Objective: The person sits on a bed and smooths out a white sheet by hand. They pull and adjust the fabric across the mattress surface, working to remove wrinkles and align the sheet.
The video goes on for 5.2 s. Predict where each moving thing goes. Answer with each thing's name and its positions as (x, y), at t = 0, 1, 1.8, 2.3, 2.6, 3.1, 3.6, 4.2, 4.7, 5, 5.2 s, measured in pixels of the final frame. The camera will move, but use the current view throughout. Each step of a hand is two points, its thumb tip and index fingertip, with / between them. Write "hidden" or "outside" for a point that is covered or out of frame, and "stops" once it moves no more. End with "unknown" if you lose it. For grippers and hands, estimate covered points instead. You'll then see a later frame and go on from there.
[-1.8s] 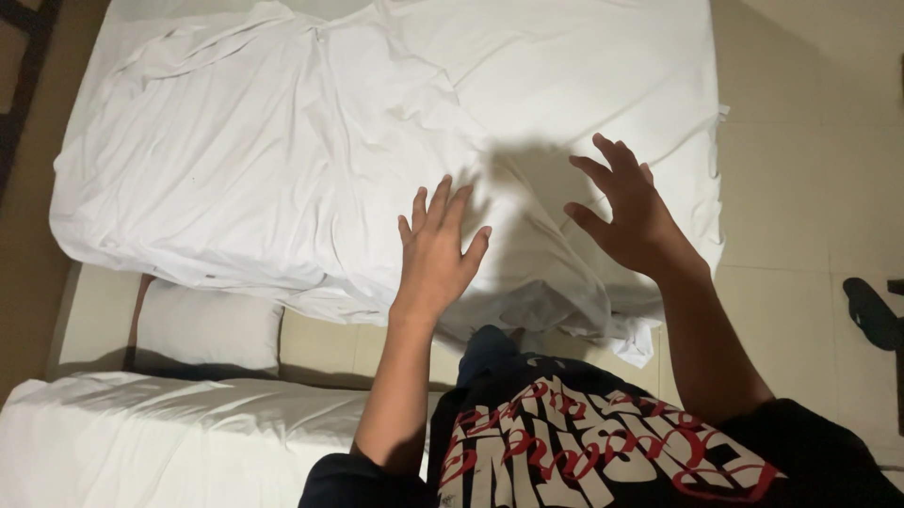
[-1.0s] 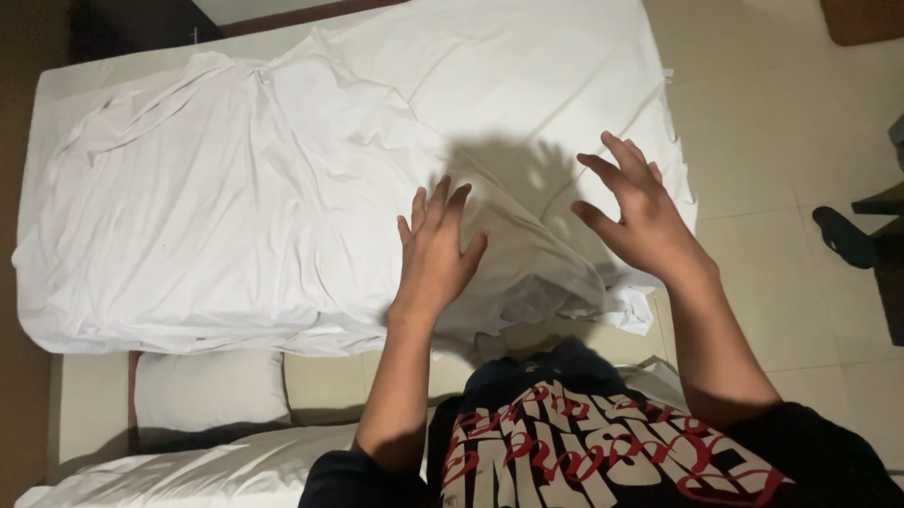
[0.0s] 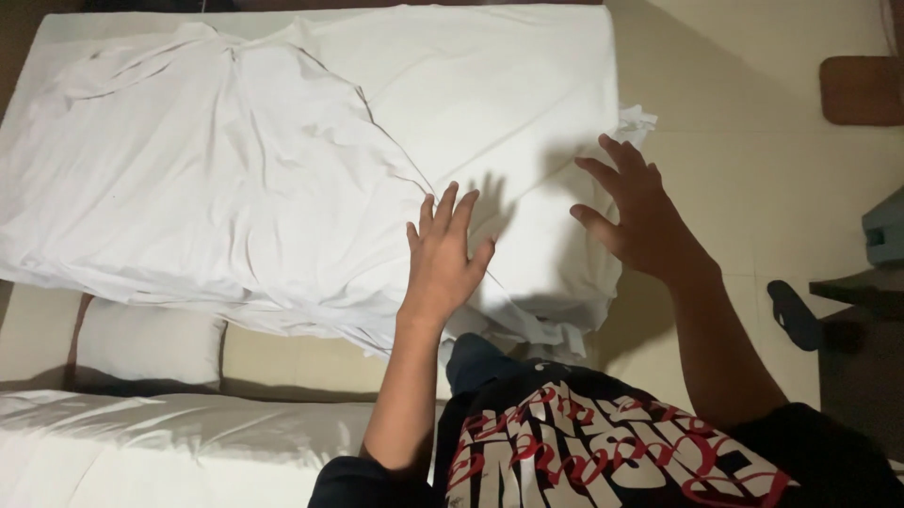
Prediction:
left hand: (491, 243)/(473, 193) (498, 219)/(484, 171) (522, 197)/(508, 151) (629, 204)/(604, 157) (658, 232)/(628, 189) (662, 297)/(627, 254) (674, 349)/(635, 308) (801, 246)/(761, 206) (868, 192)/(832, 149) (840, 146)/(804, 105) (818, 118)/(783, 78)
right hand: (575, 215)/(581, 164) (583, 209)/(591, 159) (591, 185)/(602, 133) (722, 171)/(725, 114) (743, 191)/(738, 136) (764, 259)/(751, 203) (758, 307)/(735, 252) (897, 202)/(878, 145) outside outside outside

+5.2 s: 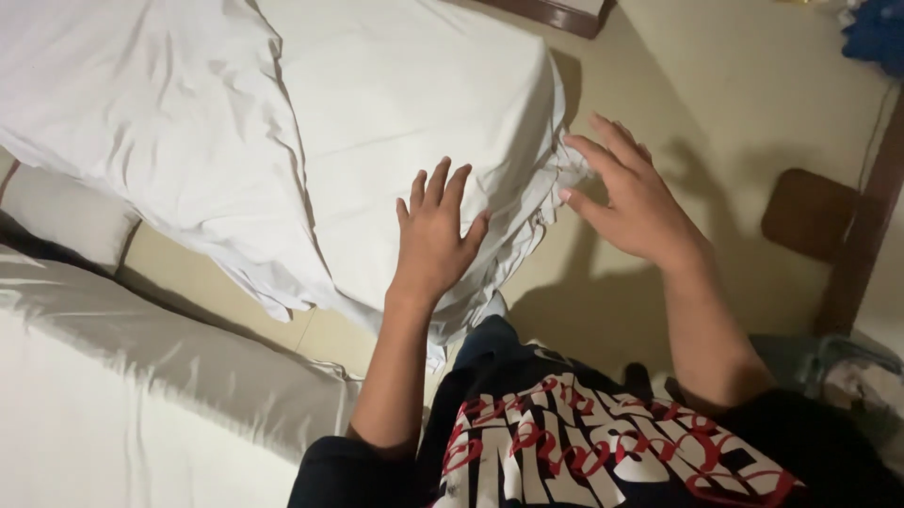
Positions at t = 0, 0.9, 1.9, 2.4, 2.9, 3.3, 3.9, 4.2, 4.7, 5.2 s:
left hand: (485, 217)/(466, 168) (517, 65)/(491, 18) outside outside outside outside outside outside outside outside
right hand: (564, 195)/(568, 140) (603, 13)/outside outside outside outside outside outside outside outside outside

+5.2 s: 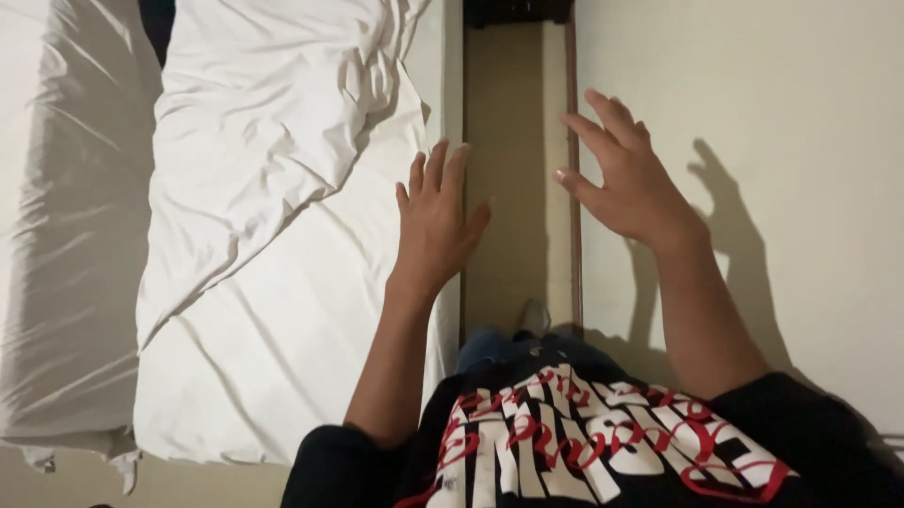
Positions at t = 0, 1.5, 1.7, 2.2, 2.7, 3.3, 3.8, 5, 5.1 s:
left hand: (487, 207)/(462, 147) (388, 36)/outside (386, 44)/(340, 12) (384, 89)/(331, 69) (369, 128)/(313, 104) (357, 166)/(310, 142) (401, 178)/(369, 161) (419, 201)/(401, 188) (415, 200)/(397, 188)
right hand: (560, 176)/(565, 117) outside outside (418, 2)/outside (390, 48)/(355, 8) (375, 105)/(350, 69) (416, 136)/(401, 110) (415, 187)/(404, 164) (409, 184)/(397, 160)

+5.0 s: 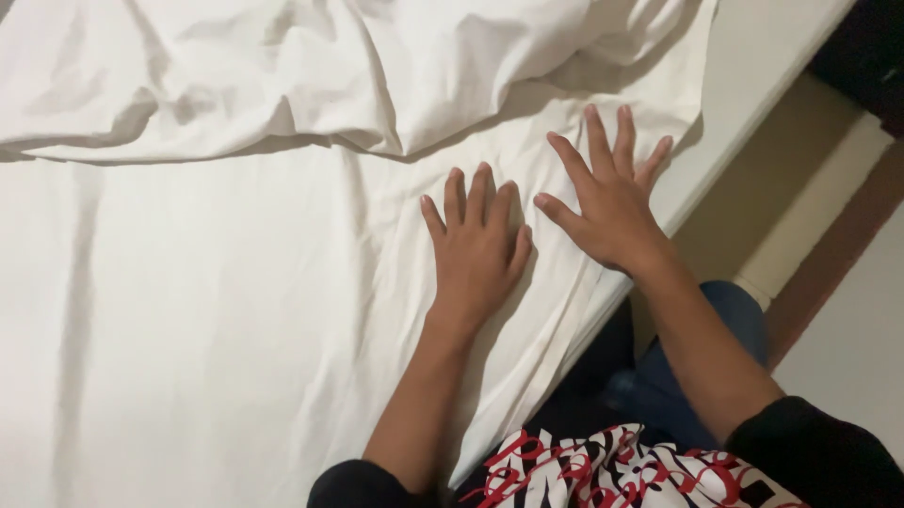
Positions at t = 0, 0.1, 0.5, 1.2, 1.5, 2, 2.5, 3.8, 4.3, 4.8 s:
crumpled white bed sheet: (353, 63) (353, 63) (353, 63) (353, 63) (353, 63) (353, 63) (353, 63) (410, 17) (424, 20) (441, 39)
left hand: (524, 232)/(509, 183) (520, 226)/(503, 177) (489, 219)/(471, 167) (466, 106)/(442, 46) (452, 77)/(435, 22) (455, 79)/(454, 63) (426, 126)/(423, 106) (498, 98)/(505, 93) (586, 156)/(593, 132) (573, 112)/(572, 76)
right hand: (537, 202)/(551, 139) (530, 187)/(546, 121) (501, 128)/(478, 59) (524, 44)/(528, 26) (525, 52)/(532, 11) (563, 26)/(547, 19) (590, 75)/(593, 72) (677, 111)/(686, 92) (725, 48)/(748, 40) (633, 104)/(656, 55)

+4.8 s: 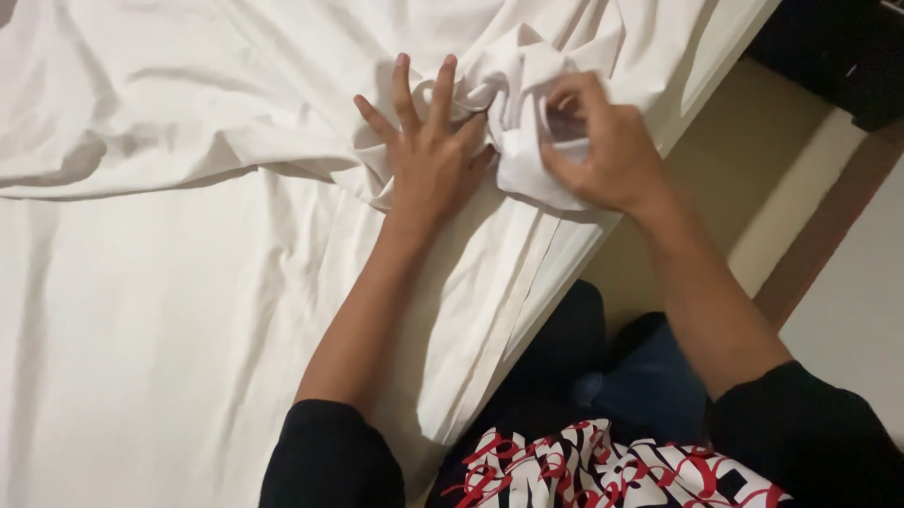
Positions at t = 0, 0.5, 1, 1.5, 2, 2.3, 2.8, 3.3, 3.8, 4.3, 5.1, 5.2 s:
crumpled white bed sheet: (395, 78) (399, 86) (400, 85) (381, 79) (398, 84) (416, 85) (398, 92) (395, 94) (368, 118) (358, 119) (375, 98) (370, 97)
left hand: (496, 149)/(488, 117) (489, 143)/(477, 125) (459, 134)/(453, 117) (354, 151)/(342, 130) (369, 53)/(361, 18) (401, 61)/(397, 47) (430, 124)/(443, 107) (435, 145)/(424, 137) (371, 218)/(371, 233) (388, 249)/(376, 255) (417, 161)/(406, 125) (427, 198)/(410, 165)
right hand: (539, 142)/(554, 98) (535, 154)/(527, 120) (585, 151)/(574, 107) (627, 136)/(621, 122) (653, 40)/(655, 19) (593, 75)/(579, 47) (504, 143)/(489, 135) (508, 173)/(509, 160) (472, 259)/(478, 252) (492, 228)/(496, 224) (473, 180)/(459, 166) (476, 169)/(467, 157)

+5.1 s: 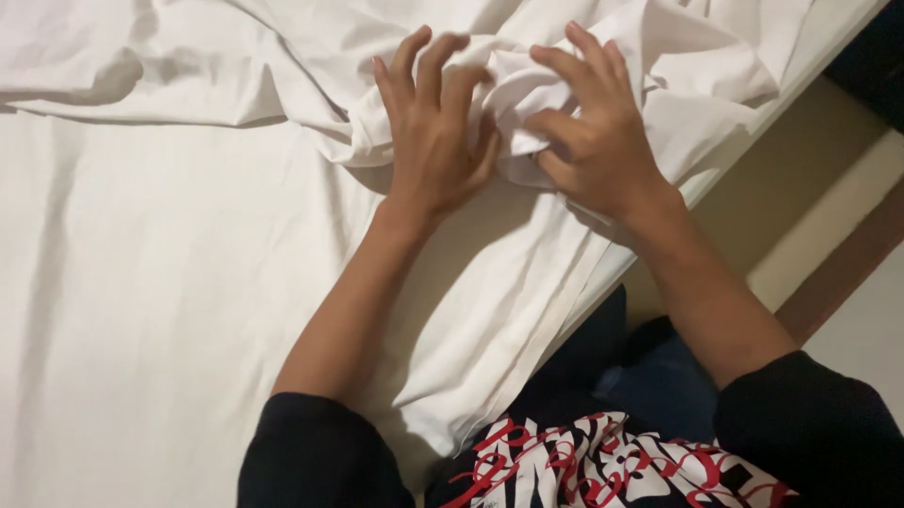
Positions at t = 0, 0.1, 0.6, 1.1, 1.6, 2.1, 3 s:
crumpled white bed sheet: (438, 49) (434, 47) (459, 73) (416, 154) (399, 118) (380, 113) (381, 90)
left hand: (488, 122)/(487, 79) (492, 164)/(485, 124) (465, 145)/(472, 139) (383, 255)/(394, 249) (421, 247)/(411, 219) (428, 233)/(431, 208) (379, 195)/(364, 131)
right hand: (544, 150)/(533, 132) (551, 138)/(545, 123) (550, 189)/(550, 179) (483, 290)/(492, 282) (469, 274)/(455, 209) (496, 227)/(477, 195) (428, 192)/(396, 135)

